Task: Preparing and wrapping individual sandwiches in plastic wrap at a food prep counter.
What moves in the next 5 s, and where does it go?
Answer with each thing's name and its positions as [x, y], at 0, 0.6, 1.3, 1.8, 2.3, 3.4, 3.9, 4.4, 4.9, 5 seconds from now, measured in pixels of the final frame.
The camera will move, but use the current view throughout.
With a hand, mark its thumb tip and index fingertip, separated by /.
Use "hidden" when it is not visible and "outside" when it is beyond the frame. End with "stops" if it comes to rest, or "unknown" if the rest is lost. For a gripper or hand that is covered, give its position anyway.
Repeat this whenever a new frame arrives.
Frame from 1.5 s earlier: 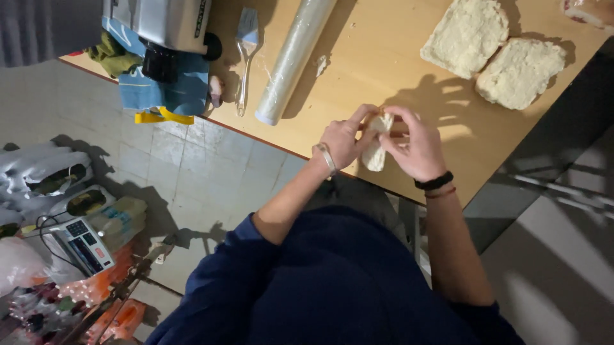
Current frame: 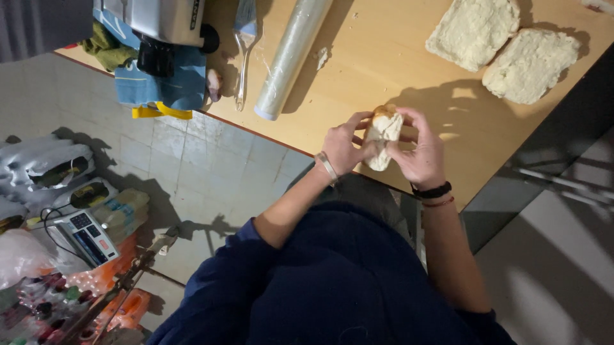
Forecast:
white bread roll: [383, 137] [382, 130] [373, 149] [377, 139] [377, 136] [390, 134] [393, 136] [395, 137] [399, 141] [401, 139]
left hand: [381, 144]/[371, 111] [373, 161]/[368, 111] [369, 151]/[368, 120] [376, 140]/[375, 116] [380, 150]/[374, 104] [383, 148]/[386, 107] [384, 151]/[391, 110] [381, 150]/[386, 109] [368, 144]/[378, 104] [366, 141]/[377, 101]
right hand: [386, 141]/[397, 110] [381, 156]/[395, 131] [373, 165]/[378, 136] [385, 136]/[386, 120] [383, 148]/[397, 115] [387, 142]/[402, 113] [389, 146]/[404, 115] [395, 142]/[411, 115] [413, 145]/[428, 121] [421, 148]/[434, 123]

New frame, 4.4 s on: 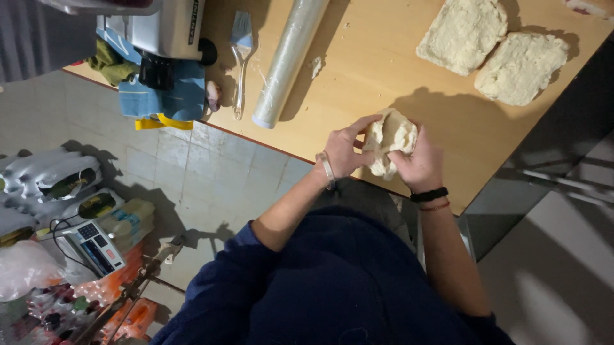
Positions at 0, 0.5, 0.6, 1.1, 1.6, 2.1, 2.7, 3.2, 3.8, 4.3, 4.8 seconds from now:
white bread roll: [390, 142] [394, 146] [396, 144] [425, 128] [433, 117] [417, 119] stops
left hand: [376, 155]/[380, 115] [364, 150]/[372, 111] [361, 147]/[371, 108] [374, 114]/[379, 90] [377, 99]/[379, 81] [342, 155]/[343, 143] [252, 190]/[246, 180] [155, 239]/[144, 232] [146, 244]/[146, 238] [194, 211]/[193, 202] [283, 151]/[283, 142]
right hand: [389, 147]/[404, 121] [408, 149]/[422, 126] [416, 152]/[428, 128] [466, 147]/[480, 128] [479, 138]/[495, 124] [455, 116]/[463, 112] [292, 130]/[290, 126] [162, 224]/[163, 221] [191, 240]/[190, 233] [255, 210]/[254, 206] [346, 121]/[348, 115]

